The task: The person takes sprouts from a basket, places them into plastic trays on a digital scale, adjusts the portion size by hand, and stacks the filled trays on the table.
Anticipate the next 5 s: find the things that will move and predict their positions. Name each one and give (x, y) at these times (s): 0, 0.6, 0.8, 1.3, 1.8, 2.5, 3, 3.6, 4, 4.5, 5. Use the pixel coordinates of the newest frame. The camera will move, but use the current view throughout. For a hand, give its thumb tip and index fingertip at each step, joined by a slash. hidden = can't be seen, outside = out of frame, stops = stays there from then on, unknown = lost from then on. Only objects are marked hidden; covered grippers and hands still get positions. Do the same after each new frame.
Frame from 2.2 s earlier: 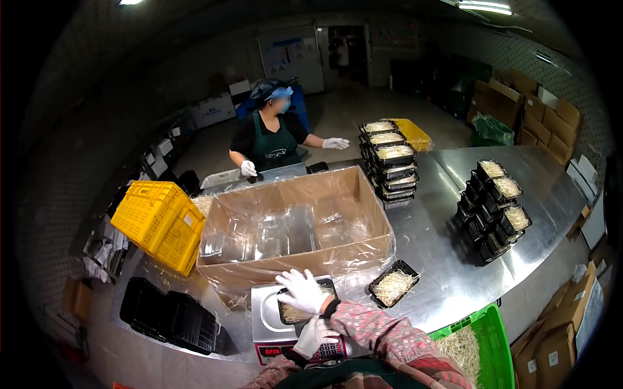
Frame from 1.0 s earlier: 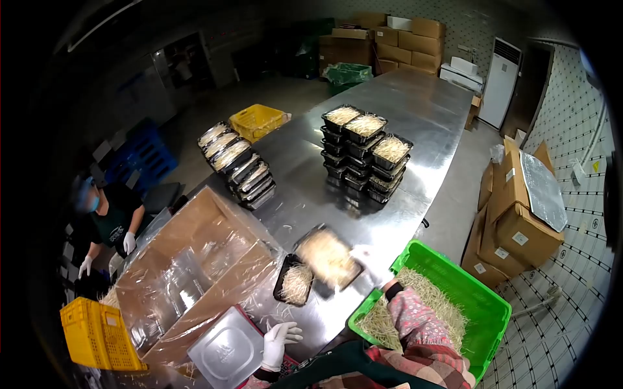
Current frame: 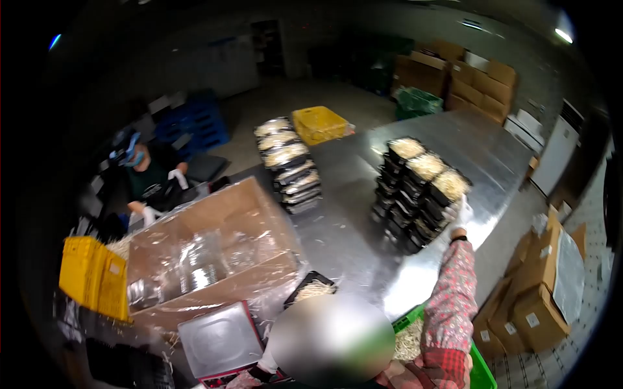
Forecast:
left hand: (295, 332)/(303, 332) (282, 355)/(288, 347) (296, 354)/(302, 346) (339, 359)/(344, 350) (376, 377)/(395, 362) (392, 362)/(405, 357) (389, 359)/(407, 352) (382, 367)/(406, 345) (381, 368)/(403, 343) (383, 358)/(397, 345) (394, 372)/(412, 366)
right hand: (463, 193)/(459, 201) (383, 372)/(397, 360) outside/(392, 381) outside/(397, 381) outside (412, 381)/(417, 368) (405, 374)/(416, 359) outside/(406, 381) (427, 374)/(434, 361) (404, 368)/(419, 349) (417, 365)/(428, 352)

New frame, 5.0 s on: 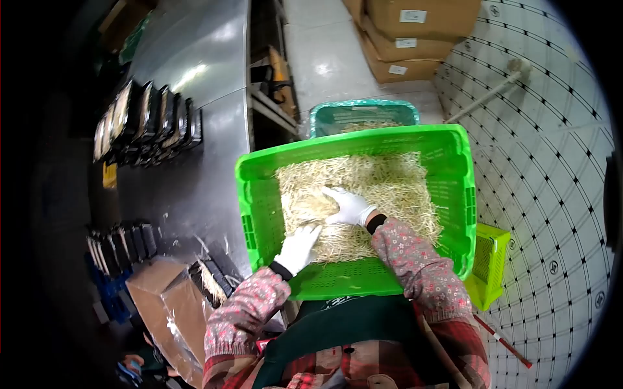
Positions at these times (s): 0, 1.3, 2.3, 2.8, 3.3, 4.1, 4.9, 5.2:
handful of pale bean sprouts: hidden hidden (336, 206) (336, 209) (335, 207) (332, 199) (323, 203) (321, 209)
left hand: (316, 249)/(321, 226) (303, 240)/(298, 226) (331, 226)/(328, 207) (332, 230)/(319, 195) (324, 219)/(315, 205) (332, 216)/(317, 175) (305, 217)/(290, 196) (304, 211)/(305, 204)
right hand: (327, 216)/(324, 189) (342, 179)/(342, 149) (346, 208)/(340, 190) (347, 226)/(349, 189) (353, 212)/(346, 188) (351, 216)/(340, 176) (355, 200)/(338, 173) (325, 224)/(328, 180)

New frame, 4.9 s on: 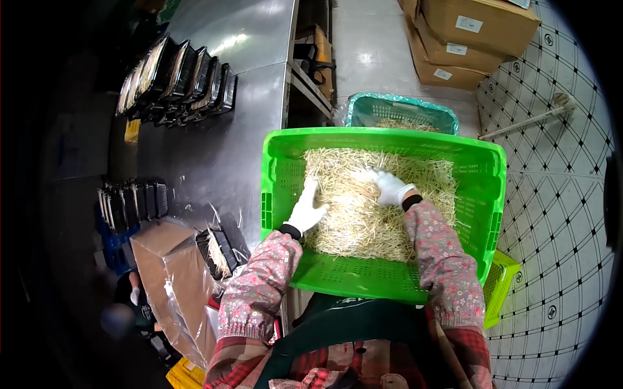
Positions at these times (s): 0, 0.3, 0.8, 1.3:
handful of pale bean sprouts: (349, 194) (345, 200) (358, 185) (358, 191)
left hand: (326, 205)/(315, 181) (328, 200)/(330, 191) (242, 258)/(239, 243) (227, 272)/(228, 275)
right hand: (382, 198)/(369, 167) (346, 217)/(358, 172) (358, 205)/(372, 170) (360, 209)/(367, 175)

